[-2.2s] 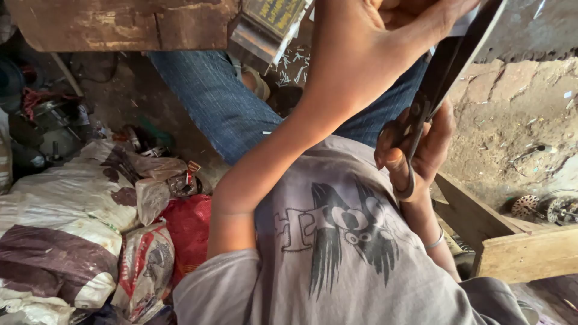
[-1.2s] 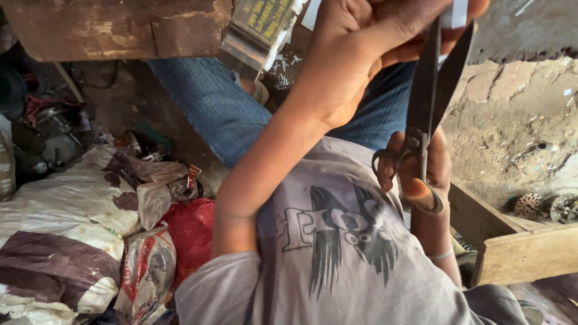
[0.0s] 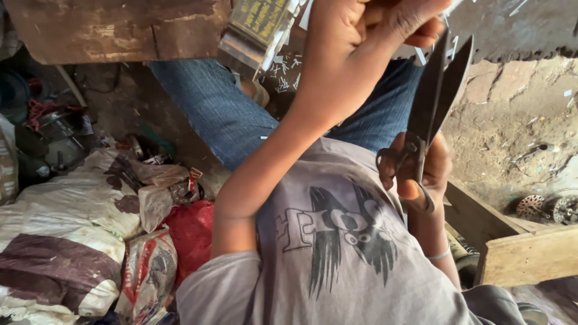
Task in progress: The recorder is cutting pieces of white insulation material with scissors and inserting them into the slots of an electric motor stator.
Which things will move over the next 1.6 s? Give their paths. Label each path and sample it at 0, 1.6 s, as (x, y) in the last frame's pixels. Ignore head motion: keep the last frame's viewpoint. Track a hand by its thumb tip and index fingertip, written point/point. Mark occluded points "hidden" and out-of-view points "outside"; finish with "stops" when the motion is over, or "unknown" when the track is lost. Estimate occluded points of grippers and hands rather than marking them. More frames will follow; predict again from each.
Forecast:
large black metal scissors: (424, 125) (563, 40)
white insulation piece: (452, 5) (442, 50)
left hand: (427, 6)/(435, 3) (425, 70)/(426, 69)
right hand: (412, 196)/(410, 131) (561, 93)/outside

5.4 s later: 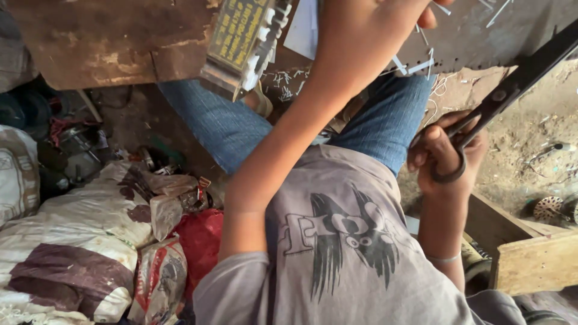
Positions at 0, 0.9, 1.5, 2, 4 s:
large black metal scissors: (506, 92) (422, 129) (407, 127) (408, 129) (525, 39)
white insulation piece: hidden (430, 41) (437, 54) (404, 24) (393, 50)
left hand: outside/(417, 7) (419, 35)/(439, 16) (432, 52)/(449, 32) (398, 25)/(405, 21) (383, 69)/(382, 74)
right hand: (434, 128)/(442, 132) (421, 200)/(454, 135) (377, 179)/(430, 113) (401, 193)/(440, 128) (531, 92)/(577, 59)

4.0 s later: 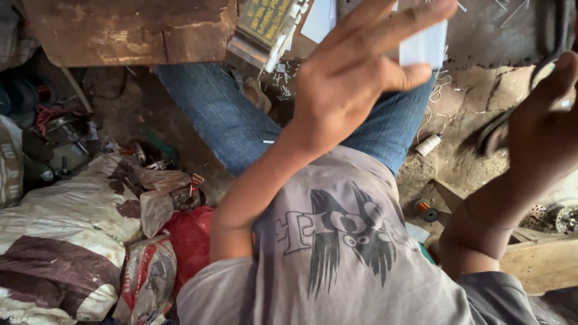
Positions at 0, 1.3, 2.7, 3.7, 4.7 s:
large black metal scissors: (553, 41) (548, 76) stops
electric motor stator: (267, 31) (266, 32) (298, 29) (299, 26) (284, 27)
white insulation piece: (423, 43) (409, 90) (329, 8) hidden hidden
left hand: (410, 62)/(409, 67) (232, 78)/(254, 24) outside/(293, 12) outside/(290, 16) (246, 95)/(253, 22)
right hand: (548, 96)/outside (401, 97)/(428, 84) (342, 7)/(343, 18) (335, 54)/(314, 45) (308, 48)/(305, 45)

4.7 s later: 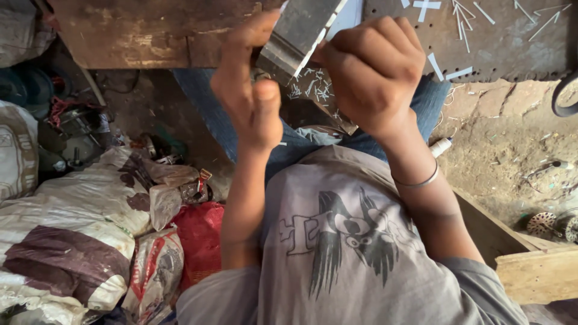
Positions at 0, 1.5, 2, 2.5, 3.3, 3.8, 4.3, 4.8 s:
large black metal scissors: (567, 90) (567, 90) (567, 90) outside (449, 108) (439, 105) (448, 107) (441, 135)
white insulation piece: hidden hidden hidden hidden (476, 38) (474, 34) (461, 27) (481, 40)
left hand: (264, 96)/(271, 22) (315, 100)/(282, 15) (328, 122)/(318, 117) outside/(433, 10) (464, 43)/(465, 39) (471, 34)/(454, 41) (462, 31)/(452, 37) (458, 35)/(479, 23)
right hand: (325, 50)/(323, 47) (337, 53)/(348, 56) unknown

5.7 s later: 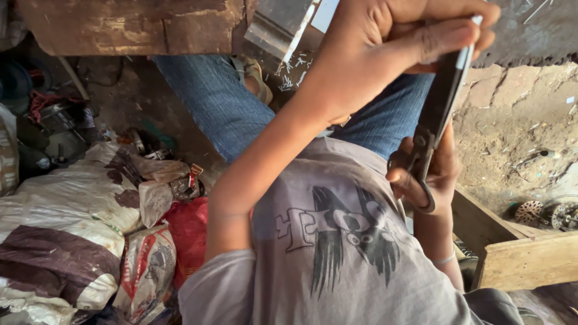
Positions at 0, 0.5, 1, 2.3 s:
large black metal scissors: (432, 126) (432, 129) (442, 143) (538, 86)
white insulation piece: (466, 43) (465, 23) (478, 61) (448, 95)
left hand: (461, 41)/(482, 23) (447, 21)/(460, 14) (471, 56)/(492, 34) (421, 110)/(432, 114)
right hand: (390, 175)/(439, 108) (413, 196)/(436, 118) (421, 203)/(462, 153) (530, 79)/(575, 53)

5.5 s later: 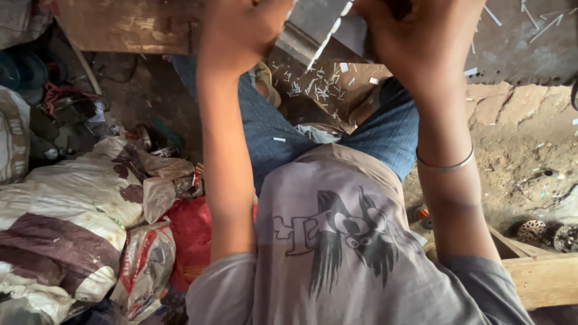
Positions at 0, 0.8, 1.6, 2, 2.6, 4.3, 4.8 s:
electric motor stator: (312, 25) (309, 22) (395, 34) (310, 19) (311, 20) (315, 11) (315, 11)
left hand: outside/(275, 5) outside (415, 93)/(410, 47) (315, 51)/outside (322, 81)/outside (313, 86)/outside (429, 64)/(452, 43)

